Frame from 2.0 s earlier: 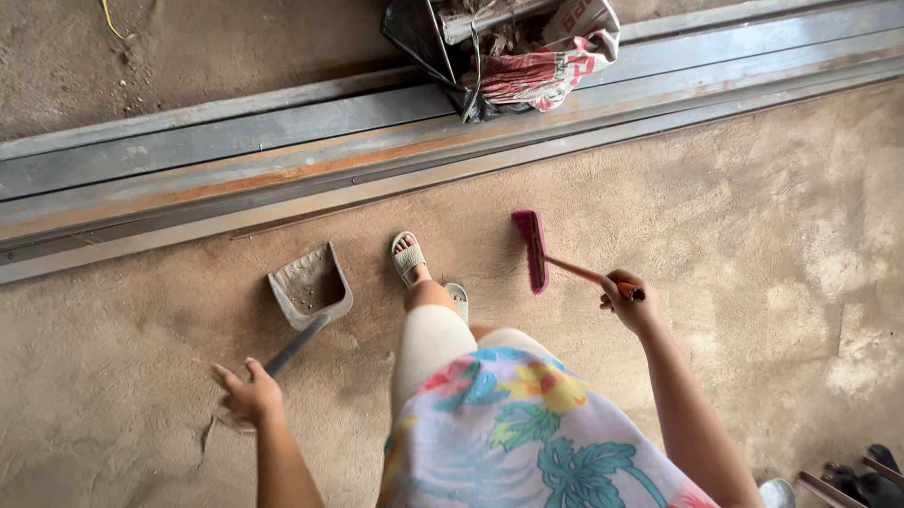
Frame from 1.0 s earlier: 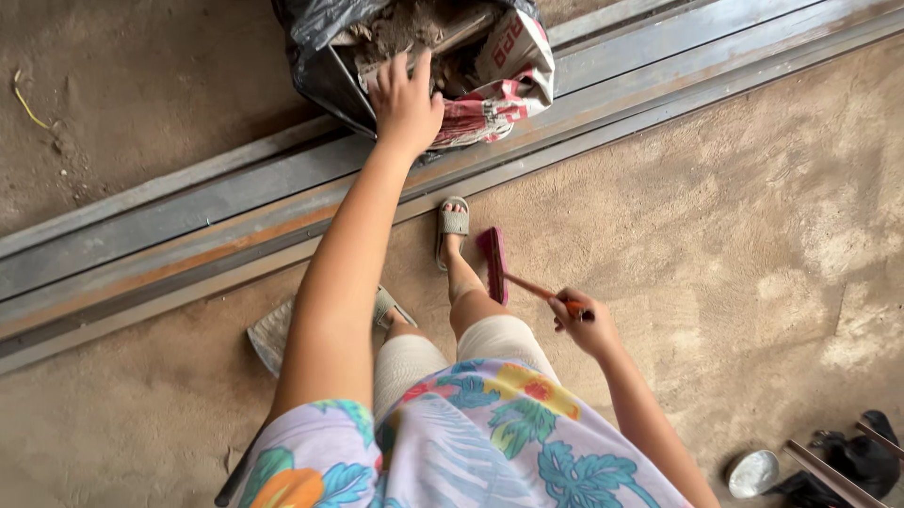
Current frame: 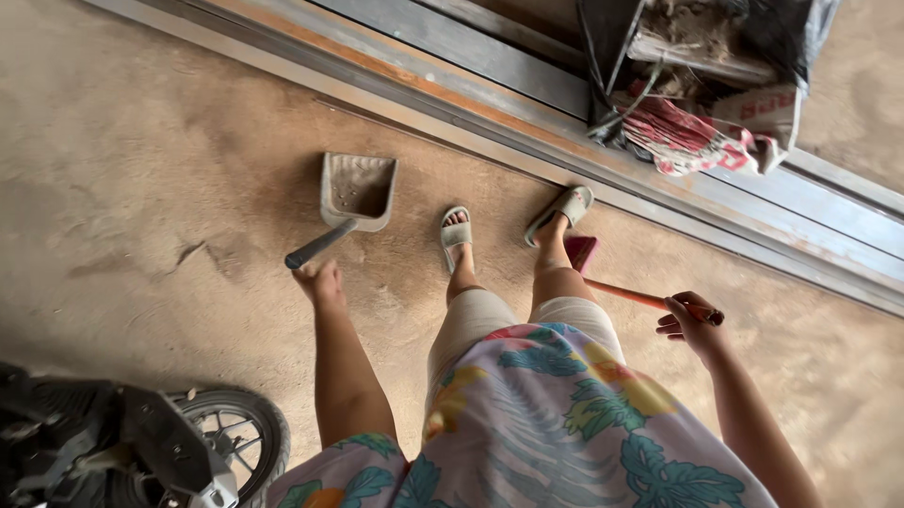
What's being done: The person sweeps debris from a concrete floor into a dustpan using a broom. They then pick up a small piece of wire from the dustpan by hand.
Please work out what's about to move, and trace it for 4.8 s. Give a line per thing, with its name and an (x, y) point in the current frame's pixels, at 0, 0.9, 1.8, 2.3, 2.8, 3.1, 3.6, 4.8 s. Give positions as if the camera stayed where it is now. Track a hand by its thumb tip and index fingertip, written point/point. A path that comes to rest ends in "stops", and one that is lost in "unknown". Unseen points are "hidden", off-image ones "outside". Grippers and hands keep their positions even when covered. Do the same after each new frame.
pink broom with orange handle: (621, 292) (640, 283) (717, 280) (739, 280) (739, 278) (736, 280) (734, 276) (658, 292)
gray long-handled dustpan: (353, 206) (381, 155) (793, 0) (769, 21) outside outside (811, 9) (611, 33)
left hand: (331, 265)/(291, 261) (359, 163)/(346, 146) outside (823, 208)/(826, 217) (826, 206)/(831, 215) (823, 216)/(827, 222) (824, 217)/(827, 226) outside
right hand: (670, 301)/(666, 304) (679, 289)/(671, 296) (743, 282)/(730, 289) (758, 276)/(745, 284) (759, 274)/(747, 283) (759, 275)/(747, 284) (757, 274)/(744, 280) (654, 321)/(648, 319)

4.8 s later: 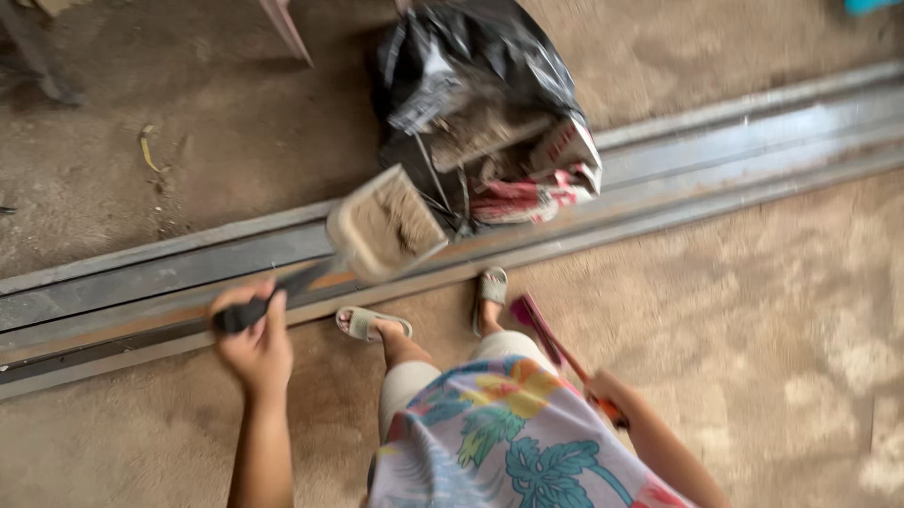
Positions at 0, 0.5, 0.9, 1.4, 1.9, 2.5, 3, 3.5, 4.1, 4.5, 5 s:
pink broom with orange handle: (568, 358) (465, 321) (513, 355) (228, 169) (45, 158) (31, 131) (58, 121) (77, 110) outside (91, 72) (45, 42)
gray long-handled dustpan: (371, 236) (126, 351) (47, 416) (50, 411) (44, 313) (75, 264) (49, 279) outside (18, 180) stops
left hand: (279, 297)/(259, 293) (65, 478)/(28, 498) outside outside outside (12, 466)/(13, 468) outside outside (53, 203)/(38, 202) (56, 172)/(39, 171) (61, 174)/(43, 175)
right hand: (576, 390)/(576, 384) (565, 411)/(565, 395) (566, 388)/(565, 367) (301, 199)/(295, 177) (80, 139)/(76, 153) (70, 102)/(74, 106) (91, 100)/(108, 107) (105, 80)/(120, 89) outside (137, 68)/(134, 59) (82, 42)/(83, 37)

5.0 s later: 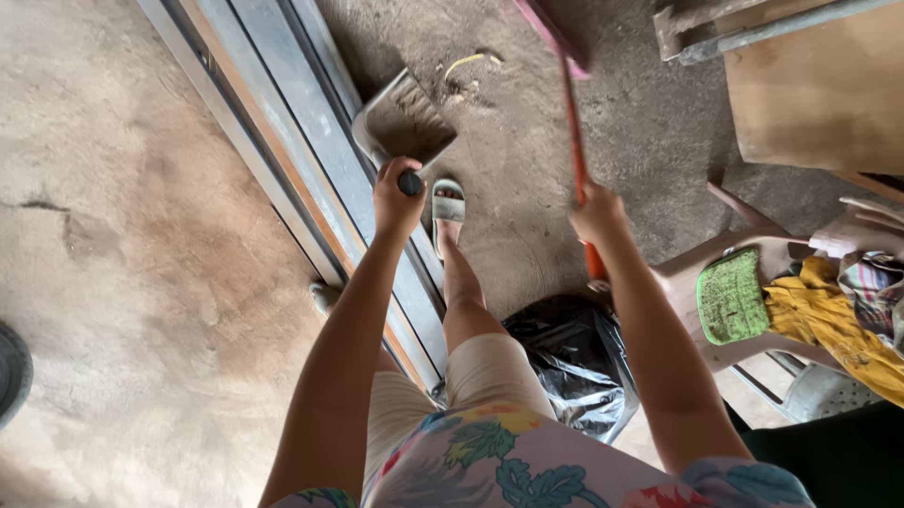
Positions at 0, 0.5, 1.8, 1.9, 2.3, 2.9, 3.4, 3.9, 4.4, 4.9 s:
pink broom with orange handle: (575, 138) (524, 193) (527, 223) (538, 207) (513, 214) (497, 226) (520, 163) (543, 187) (525, 209) (478, 207)
gray long-handled dustpan: (403, 130) (400, 132) (397, 140) (400, 143) (396, 145) (396, 150) (396, 151) (391, 154) stops
left hand: (420, 183)/(414, 169) (426, 183)/(421, 168) (430, 188)/(426, 173) (430, 189)/(428, 175) (426, 198)/(426, 188) (425, 196)/(422, 186) (428, 201)/(422, 190) (426, 205)/(424, 195) (425, 206)/(423, 198) (429, 211)/(427, 203)
right hand: (573, 208)/(582, 183) (568, 285)/(568, 253) (582, 315)/(576, 279) (584, 304)/(577, 271) (571, 298)/(565, 273) (548, 305)/(542, 283) (553, 252)/(553, 199) (586, 283)/(582, 237) (585, 290)/(576, 255) (522, 287)/(521, 257)

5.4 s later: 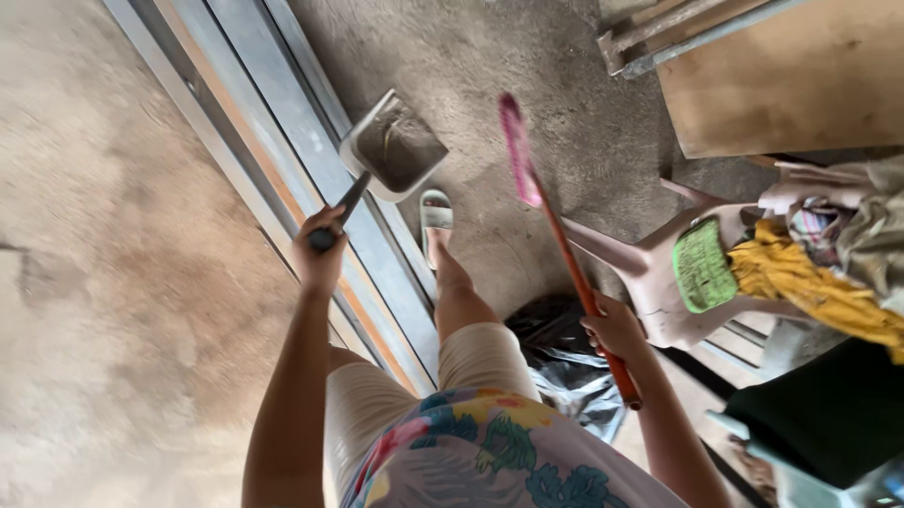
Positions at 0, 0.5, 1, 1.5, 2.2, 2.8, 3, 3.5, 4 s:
pink broom with orange handle: (561, 240) (516, 386) (442, 499) outside outside outside outside outside outside
gray long-handled dustpan: (387, 155) (175, 314) (162, 450) outside outside outside outside outside outside
curved yellow wire scrap: (387, 137) (80, 403) outside outside outside hidden hidden hidden hidden
left hand: (345, 236)/(341, 214) (4, 494)/outside (44, 480)/(21, 494) outside outside outside outside outside outside
right hand: (584, 322)/(582, 294) (515, 456)/(526, 429) outside outside outside outside outside outside outside

